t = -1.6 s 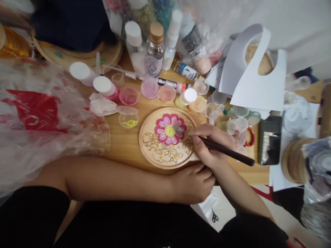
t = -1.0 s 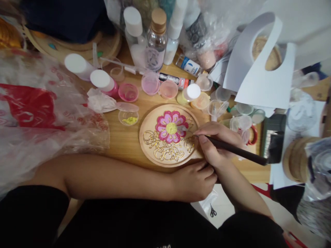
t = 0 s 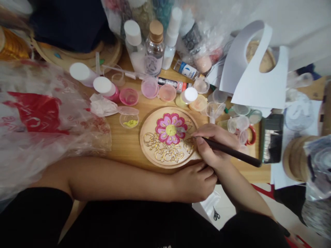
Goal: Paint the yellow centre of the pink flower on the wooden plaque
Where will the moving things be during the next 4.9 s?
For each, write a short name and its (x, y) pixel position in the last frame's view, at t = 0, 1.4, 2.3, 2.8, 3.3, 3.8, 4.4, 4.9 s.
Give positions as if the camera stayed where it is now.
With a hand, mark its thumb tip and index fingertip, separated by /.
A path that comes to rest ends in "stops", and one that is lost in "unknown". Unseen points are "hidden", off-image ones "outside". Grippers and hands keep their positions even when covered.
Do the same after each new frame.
dark-handled painting tool with metal tip: (219, 147) (219, 148) (218, 149) (215, 148) (210, 148) stops
right hand: (197, 136)/(193, 140) (198, 138)/(192, 142) (196, 140)/(191, 144) (194, 139)/(190, 142) (190, 141)/(186, 142) (189, 141)/(185, 142) (189, 142)/(185, 142) (191, 139)/(187, 141)

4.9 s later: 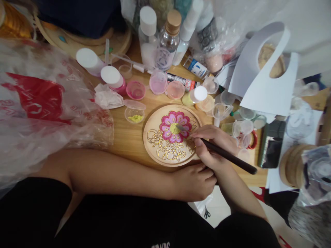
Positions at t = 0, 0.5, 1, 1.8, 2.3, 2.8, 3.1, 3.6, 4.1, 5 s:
dark-handled painting tool with metal tip: (216, 149) (215, 149) (217, 149) (219, 151) (220, 151) (220, 152) (222, 153) (221, 151) (222, 152) (223, 155)

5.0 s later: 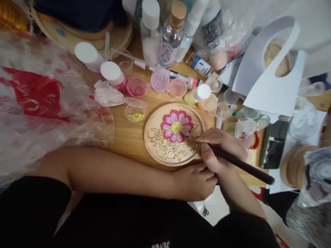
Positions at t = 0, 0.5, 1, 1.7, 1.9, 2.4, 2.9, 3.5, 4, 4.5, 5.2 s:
dark-handled painting tool with metal tip: (227, 156) (225, 155) (224, 153) (223, 154) (223, 153) (224, 152) (224, 153) (224, 153) (222, 154) (217, 150) (216, 150)
right hand: (202, 142)/(198, 145) (200, 141)/(196, 144) (199, 140)/(196, 143) (199, 141)/(196, 143) (198, 140)/(195, 143) (200, 140)/(197, 142) (200, 141)/(197, 144) (201, 140)/(197, 143) (198, 141)/(195, 143) (194, 140)/(191, 141) (194, 141)/(190, 142)

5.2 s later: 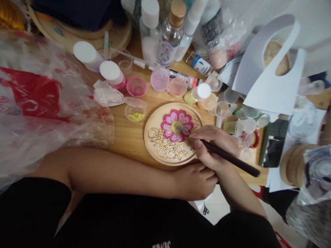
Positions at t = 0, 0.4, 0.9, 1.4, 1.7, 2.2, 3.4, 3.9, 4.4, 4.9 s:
dark-handled painting tool with metal tip: (217, 149) (216, 150) (217, 149) (220, 148) (222, 149) (225, 150) (223, 149) (227, 152) (227, 151) (229, 153)
right hand: (194, 140)/(191, 141) (194, 140)/(191, 141) (195, 140)/(191, 140) (198, 138)/(194, 138) (199, 137)/(196, 139) (201, 136)/(197, 139) (200, 137)/(197, 139) (203, 139)/(199, 142) stops

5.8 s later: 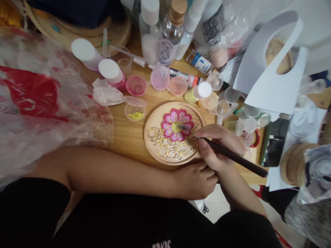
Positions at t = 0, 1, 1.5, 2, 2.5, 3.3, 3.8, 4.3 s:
right hand: (199, 139)/(196, 139) (195, 141)/(192, 142) (195, 141)/(193, 142) (197, 141)/(195, 144) stops

